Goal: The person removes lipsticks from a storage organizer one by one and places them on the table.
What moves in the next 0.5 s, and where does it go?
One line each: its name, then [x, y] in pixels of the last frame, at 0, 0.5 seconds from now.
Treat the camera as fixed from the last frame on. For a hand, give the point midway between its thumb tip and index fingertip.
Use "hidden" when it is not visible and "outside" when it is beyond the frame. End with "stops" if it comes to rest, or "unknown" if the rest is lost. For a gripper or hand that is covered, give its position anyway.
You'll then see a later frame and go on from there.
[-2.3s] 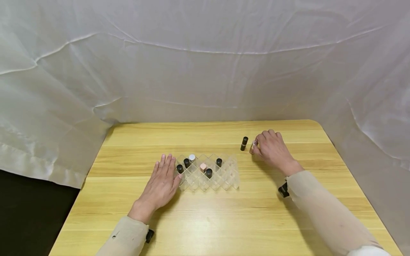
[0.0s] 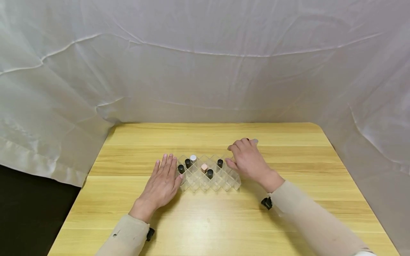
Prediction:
right hand: [229, 154] [222, 161]

